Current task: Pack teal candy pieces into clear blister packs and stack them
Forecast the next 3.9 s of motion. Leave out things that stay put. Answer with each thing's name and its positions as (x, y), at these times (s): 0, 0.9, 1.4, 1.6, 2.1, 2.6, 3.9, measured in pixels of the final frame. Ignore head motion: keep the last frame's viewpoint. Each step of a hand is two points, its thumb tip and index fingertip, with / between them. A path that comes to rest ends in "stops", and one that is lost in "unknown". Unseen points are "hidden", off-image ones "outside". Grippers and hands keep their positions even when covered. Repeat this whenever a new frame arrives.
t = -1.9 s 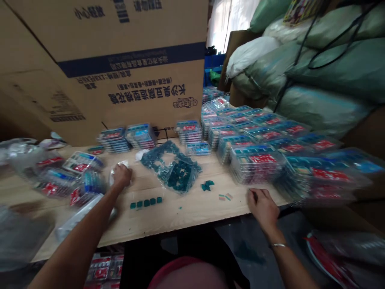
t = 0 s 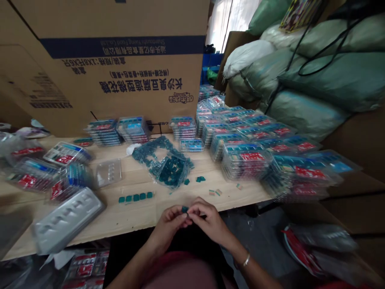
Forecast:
teal square candy: (185, 210) (181, 248) (181, 249) (182, 248) (180, 246) (184, 234) (195, 205)
left hand: (187, 215)/(188, 214) (186, 259)/(177, 251) (185, 257)/(176, 248) (184, 255)/(179, 251) (183, 256)/(178, 250) (185, 226)/(187, 236) (188, 210)/(189, 207)
right hand: (190, 214)/(189, 217) (186, 250)/(185, 252) (186, 252)/(186, 255) (185, 249)/(187, 253) (183, 249)/(186, 250) (189, 236)/(188, 237) (205, 183)/(204, 184)

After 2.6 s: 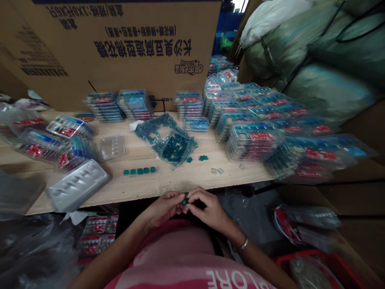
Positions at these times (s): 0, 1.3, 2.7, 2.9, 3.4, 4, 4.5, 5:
teal square candy: (185, 202) (197, 180) stops
teal square candy: (206, 157) (207, 157) (183, 186) (185, 184) (213, 168) (253, 196) (261, 204) hidden
left hand: (187, 195)/(188, 204) (189, 184)/(190, 182) (173, 189)/(177, 185) (173, 187)/(177, 186) (174, 187)/(177, 185) (176, 185)/(176, 182) (180, 185)/(178, 182) (176, 184)/(178, 181)
right hand: (190, 204)/(189, 205) (207, 160)/(206, 161) (185, 188)/(180, 187) (188, 186)/(185, 186) (212, 171)/(208, 166) (250, 195)/(248, 199) (254, 195)/(253, 193) (230, 185)/(227, 187)

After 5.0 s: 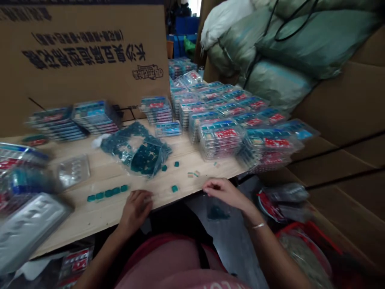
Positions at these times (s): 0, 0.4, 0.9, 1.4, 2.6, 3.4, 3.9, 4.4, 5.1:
teal square candy: (177, 164) (176, 164) (157, 208) (162, 198) (160, 199) stops
teal square candy: (164, 168) (164, 168) (164, 168) (164, 168) (171, 174) (158, 202) (167, 197) stops
left hand: (151, 201)/(152, 197) (144, 210)/(145, 204) (151, 210)/(156, 215) (150, 214)/(148, 215) (158, 201)/(160, 196) (157, 209)/(155, 213) (155, 204)/(158, 203) (144, 167)/(149, 167) (144, 169)/(150, 166)
right hand: (204, 190)/(203, 193) (177, 171)/(173, 168) (153, 212)/(160, 206) (166, 198)/(166, 201) (175, 172)/(168, 174) (156, 209)/(161, 205) (169, 200)/(163, 199) (168, 198)/(162, 193) (169, 184)/(166, 182)

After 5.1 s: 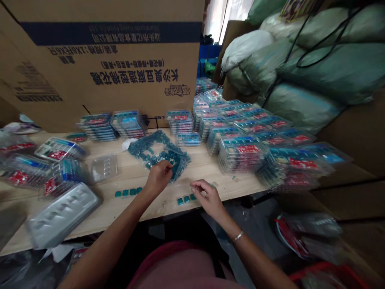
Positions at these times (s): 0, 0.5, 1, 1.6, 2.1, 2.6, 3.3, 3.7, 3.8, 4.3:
teal square candy: (169, 168) (173, 205) (175, 204) (175, 203) (174, 200) (176, 199) (174, 204) (174, 204) (174, 204) hidden
teal square candy: hidden hidden hidden (170, 168) (226, 226) (259, 218) hidden hidden hidden hidden
teal square candy: hidden hidden hidden hidden hidden hidden hidden hidden (171, 161) (167, 199)
left hand: (168, 172)/(173, 170) (166, 205)/(170, 202) (171, 208)/(174, 204) (170, 209)/(173, 203) (169, 205)/(170, 200) (177, 204)/(174, 201) (168, 206)/(169, 204) (166, 209)/(167, 206) (165, 209)/(167, 206) (166, 204)/(166, 205)
right hand: (192, 189)/(190, 187) (176, 206)/(172, 204) (176, 176)/(172, 179) (172, 167)/(168, 167) (226, 218)/(224, 221) (249, 206)/(249, 202) (210, 193)/(208, 196) (172, 164)/(170, 164) (173, 165)/(170, 163) (167, 201)/(169, 199)

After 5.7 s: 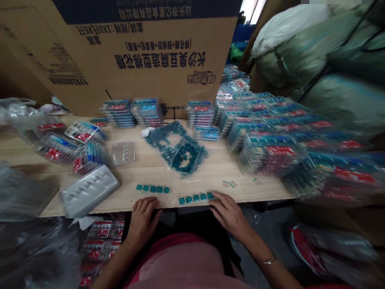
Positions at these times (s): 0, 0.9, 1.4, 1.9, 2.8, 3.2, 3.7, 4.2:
narrow clear five-slot tray: (196, 198) (216, 184) stops
blister pack with red packet and blue utensil: hidden hidden (85, 160) (117, 190) (185, 219) (175, 219) (173, 202) (175, 199)
teal square candy: (210, 195) hidden hidden hidden (230, 183) stops
teal square candy: (196, 197) (216, 184) stops
teal square candy: (203, 197) (223, 183) stops
teal square candy: (189, 199) (209, 185) stops
teal square candy: (182, 201) (203, 184) stops
left hand: (159, 209)/(160, 203) (136, 194)/(135, 186) (92, 157)/(76, 155) (129, 196)/(111, 176) (168, 205)/(163, 199) (159, 215)/(152, 210) (166, 212)/(163, 212) (167, 220)/(164, 213)

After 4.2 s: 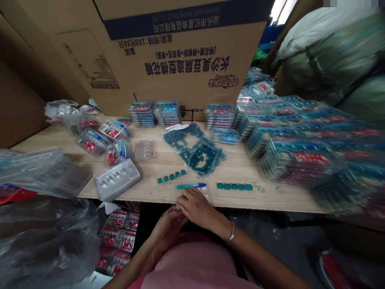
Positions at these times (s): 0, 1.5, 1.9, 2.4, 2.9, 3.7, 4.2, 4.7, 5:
left hand: (184, 213)/(182, 207) (173, 204)/(177, 205) (183, 207)/(184, 205) (180, 207)/(180, 208) (182, 206)/(182, 206) (180, 207)/(181, 202) (180, 206)/(178, 205) (175, 210)/(171, 208) (163, 190)/(163, 183)
right hand: (180, 206)/(180, 206) (183, 208)/(179, 205) (184, 201)/(184, 204) (183, 207)/(183, 207) (184, 209)/(185, 210) (208, 194)/(206, 199) (239, 191)/(234, 185) (204, 212)/(194, 201) (207, 210)/(198, 201)

